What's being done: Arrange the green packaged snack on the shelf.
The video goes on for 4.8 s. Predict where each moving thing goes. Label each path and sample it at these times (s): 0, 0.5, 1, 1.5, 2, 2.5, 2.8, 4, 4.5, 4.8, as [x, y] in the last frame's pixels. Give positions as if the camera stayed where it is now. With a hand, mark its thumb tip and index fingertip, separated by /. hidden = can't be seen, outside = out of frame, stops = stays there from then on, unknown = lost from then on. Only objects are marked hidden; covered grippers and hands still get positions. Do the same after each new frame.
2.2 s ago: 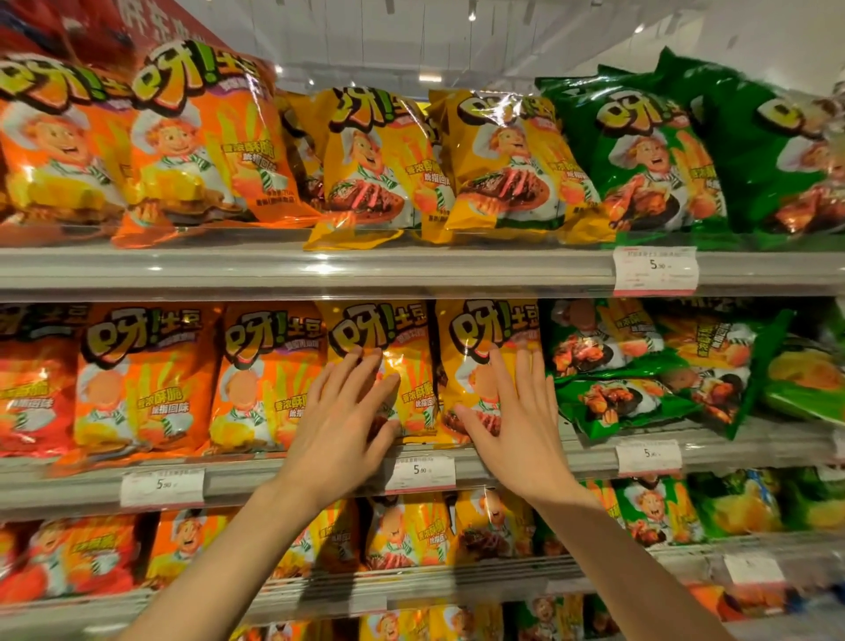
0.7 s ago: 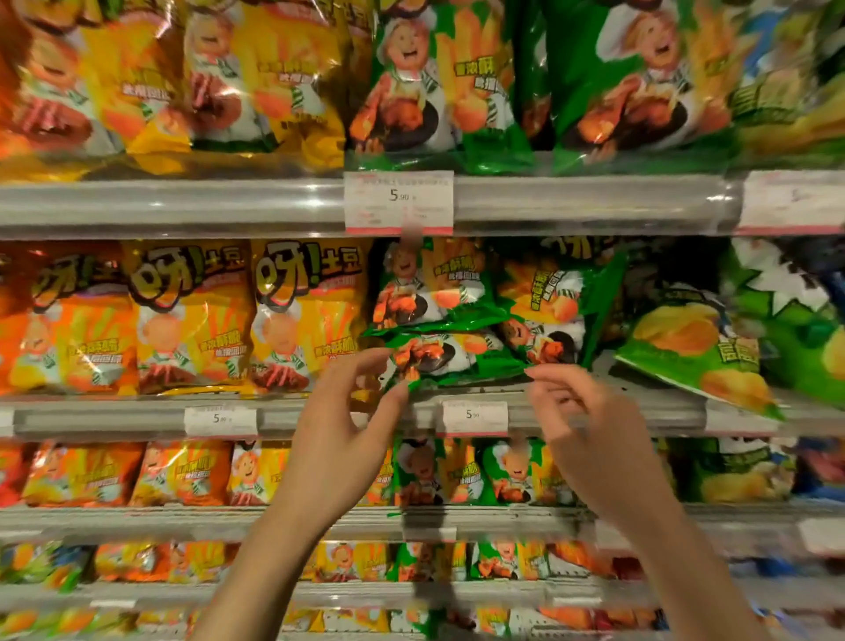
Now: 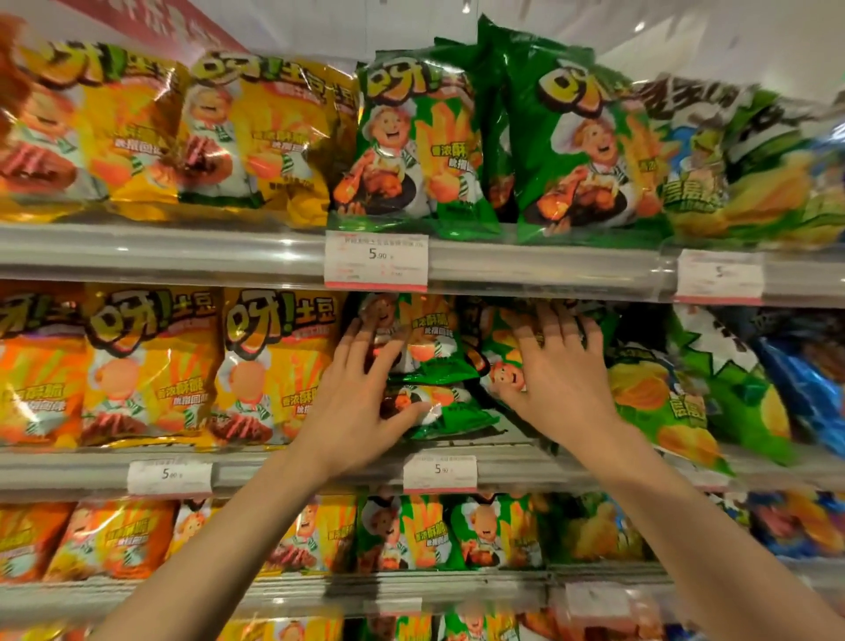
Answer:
green potato stick bag with chef: [416, 337] [415, 336] [414, 340] [414, 353] [428, 372] [355, 384] [307, 383] [302, 381] [308, 381] [317, 383]
green potato stick bag with chef: [446, 412] [446, 412] [446, 412] [446, 412] [448, 398] [451, 385] [415, 385] [415, 357] [417, 349] [421, 352]
green potato stick bag with chef: [528, 350] [526, 352] [548, 365] stops
left hand: [429, 399]/[401, 335] [429, 400]/[406, 337] [403, 370]/[378, 319] [372, 340]/[360, 326] [399, 341]/[371, 290] [321, 362]/[303, 300] [265, 370]/[246, 306] [261, 367]/[238, 306] [269, 372]/[246, 305] [283, 372]/[258, 309]
right hand: [494, 381]/[521, 320] [512, 372]/[547, 331] [450, 339]/[470, 311] [442, 328]/[471, 324] [474, 346]/[473, 336] [456, 364]/[475, 345] [403, 368]/[451, 351] [401, 382]/[443, 356] [408, 393]/[440, 367] [424, 388]/[440, 360]

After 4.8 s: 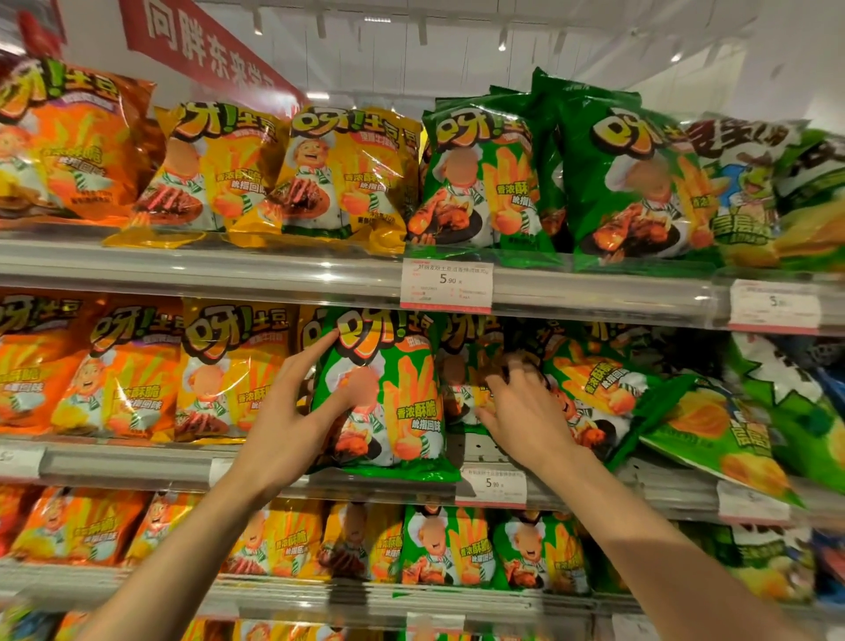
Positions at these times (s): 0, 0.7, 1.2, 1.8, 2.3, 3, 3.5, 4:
green potato stick bag with chef: [383, 394] [466, 383] [454, 379] [457, 384] stops
green potato stick bag with chef: [605, 394] [605, 394] [605, 394] [605, 394] [603, 406] [624, 402] [630, 401] [614, 402]
green and white corn chip bag with turtle: [716, 434] [716, 434] [716, 434] [716, 434] [716, 434] [716, 434] [674, 406] [676, 419]
left hand: [363, 381]/[339, 325] [460, 381]/[426, 338] [450, 414]/[441, 347] [443, 416]/[438, 370] [539, 400]/[535, 387] [575, 385]/[532, 371] [603, 391]/[556, 352] [589, 397]/[551, 341]
right hand: [475, 404]/[490, 378] [499, 422]/[506, 351] [479, 426]/[491, 351] [500, 406]/[501, 354] [593, 383]/[614, 348] [624, 368]/[635, 354] [709, 384]/[703, 422] [678, 463]/[668, 399]

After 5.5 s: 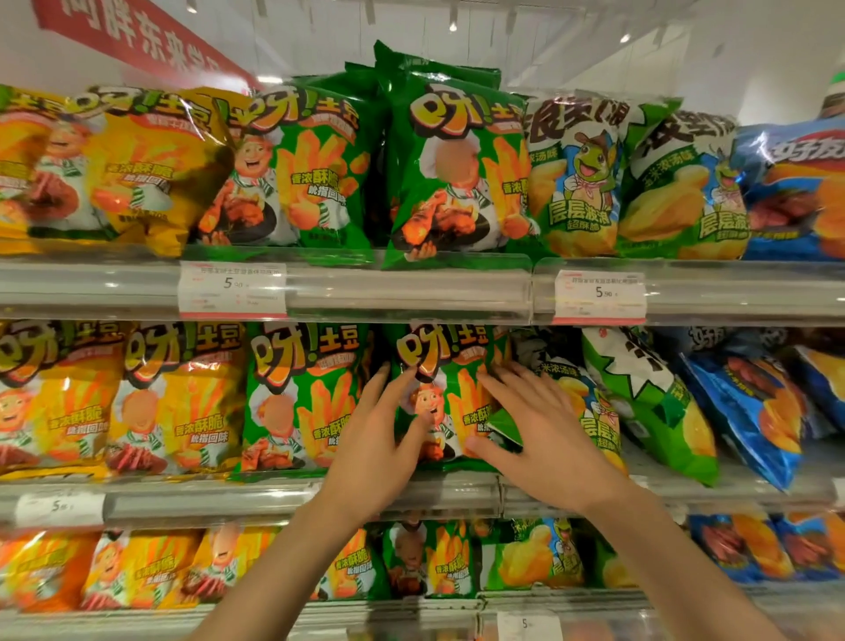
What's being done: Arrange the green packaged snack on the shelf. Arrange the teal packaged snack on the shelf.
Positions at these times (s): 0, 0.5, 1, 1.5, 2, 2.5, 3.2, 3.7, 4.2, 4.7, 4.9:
green potato stick bag with chef: [449, 394] [422, 390] stops
green and white corn chip bag with turtle: [578, 410] [578, 410] [578, 410] [585, 419] [582, 420] [606, 407] [601, 405] [607, 393] [583, 387] [560, 388] [560, 388]
green and white corn chip bag with turtle: [650, 397] [650, 397] [650, 397] [652, 388] [638, 381] [660, 373] [667, 375] [673, 380] [652, 387] [654, 394] [659, 398]
left hand: [429, 409]/[416, 359] [414, 456]/[417, 432] [524, 452]/[515, 432] [570, 405]/[531, 391] [599, 389]/[545, 352] [607, 386]/[558, 344] [598, 365]/[534, 344] [604, 365]/[552, 317] [580, 380]/[552, 350] [702, 387]/[616, 367] [669, 387]/[610, 350]
right hand: [468, 434]/[478, 365] [569, 476]/[580, 440] [705, 466]/[693, 455] [680, 403]/[674, 374] [642, 398]/[661, 361] [669, 371]/[672, 354] [674, 372]/[681, 346] [673, 375]/[692, 352] [666, 387]/[668, 357] [698, 370]/[669, 355] [698, 378]/[682, 356]

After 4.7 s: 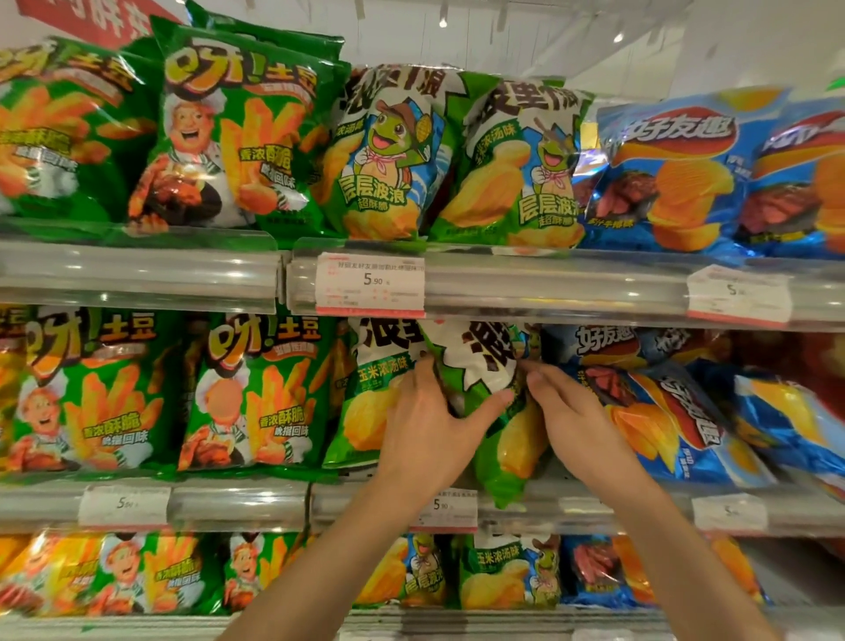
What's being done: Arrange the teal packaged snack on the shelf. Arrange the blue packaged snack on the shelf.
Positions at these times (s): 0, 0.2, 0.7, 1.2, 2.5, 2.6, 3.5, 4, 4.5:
green and white corn chip bag with turtle: [375, 390] [375, 390] [399, 386] [402, 385] [396, 392] stops
green and white corn chip bag with turtle: [491, 399] [496, 404] [501, 398] [506, 396] [518, 395] stops
blue potato chip bag: [790, 420] [790, 420] [790, 420] [790, 420] [790, 420] [790, 420] outside outside outside
left hand: [512, 392]/[451, 368] [491, 391]/[445, 349] [425, 383]/[412, 337] [424, 401]/[402, 343] [462, 462]/[460, 442] [490, 469]/[487, 443] [735, 408]/[713, 399] [737, 401]/[718, 381] [736, 377]/[721, 388]
right hand: [532, 373]/[515, 357] [526, 383]/[523, 358] [515, 390]/[548, 341] [468, 406]/[530, 353] [607, 475]/[598, 455] [641, 471]/[630, 454] [804, 421]/[761, 362] [821, 395]/[784, 366] [788, 395]/[769, 370]

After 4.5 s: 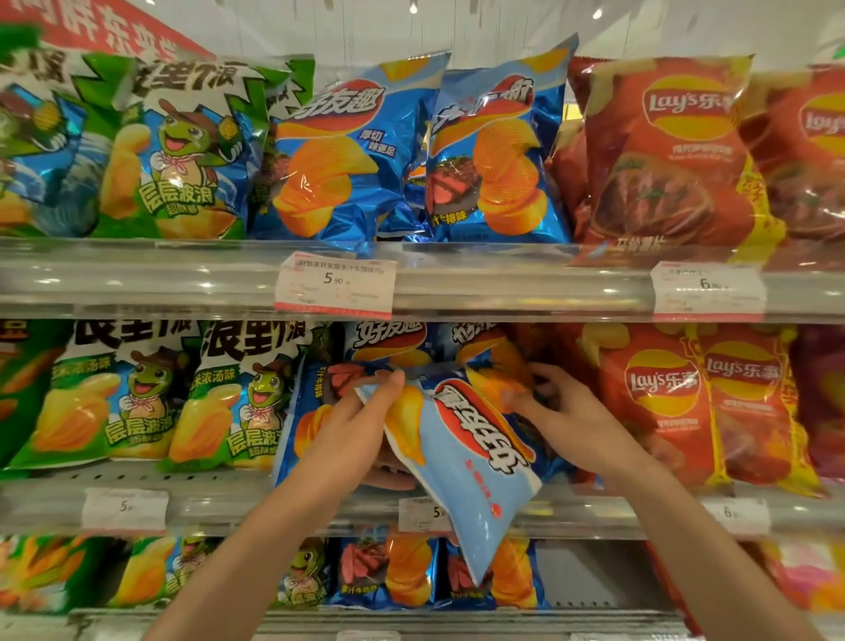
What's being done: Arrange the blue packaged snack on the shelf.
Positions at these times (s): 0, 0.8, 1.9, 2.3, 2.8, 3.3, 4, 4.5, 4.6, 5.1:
blue potato chip bag: [323, 412] [323, 412] [384, 425] [379, 401] [370, 403] [374, 399] [371, 398] stops
blue potato chip bag: [465, 449] [443, 456] [515, 442] [509, 433] [487, 409] [483, 401] [494, 396] [486, 397] [486, 397] [502, 398]
left hand: [403, 371]/[411, 382] [401, 444]/[394, 391] [414, 376]/[401, 356] [368, 356]/[336, 357] [367, 390]/[339, 336] [380, 411]/[352, 351] [366, 414]/[347, 366] [379, 438]/[375, 411] [402, 433]/[401, 399] [487, 354]/[469, 325]
right hand: [504, 388]/[519, 361] [475, 381]/[475, 365] [568, 377]/[560, 418] [562, 372]/[546, 412] [546, 354]/[527, 386] [451, 423]/[500, 368] [468, 414]/[503, 374] [544, 461]/[542, 448] [536, 442]/[539, 427] [530, 375]/[527, 336]

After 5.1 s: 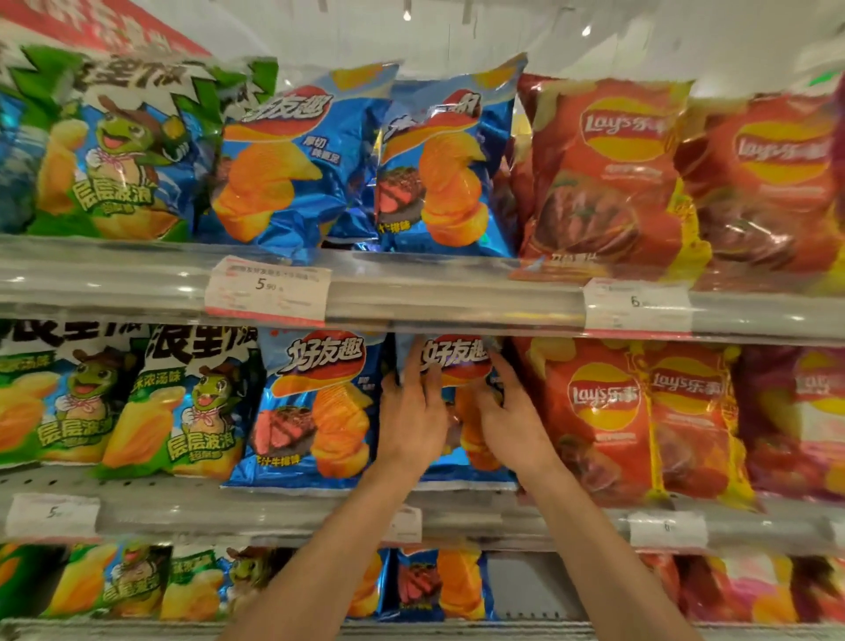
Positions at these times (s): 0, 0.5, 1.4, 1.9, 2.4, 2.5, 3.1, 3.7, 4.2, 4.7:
blue potato chip bag: [312, 410] [312, 410] [312, 410] [312, 410] [312, 410] [312, 410] [330, 408] [335, 406] [335, 406] [327, 407]
left hand: [438, 363]/[423, 333] [434, 361]/[418, 326] [416, 387]/[412, 353] [275, 443]/[283, 422] [221, 425]/[223, 392] [242, 416]/[243, 376] [297, 360]/[293, 324] [311, 360]/[283, 320] [297, 352]/[291, 320] [275, 373]/[270, 338]
right hand: [481, 385]/[480, 346] [473, 372]/[483, 339] [482, 399]/[481, 371] [493, 457]/[482, 446] [412, 458]/[413, 448] [397, 444]/[394, 429] [345, 379]/[359, 337] [346, 370]/[373, 334] [338, 375]/[373, 335] [360, 404]/[369, 375]

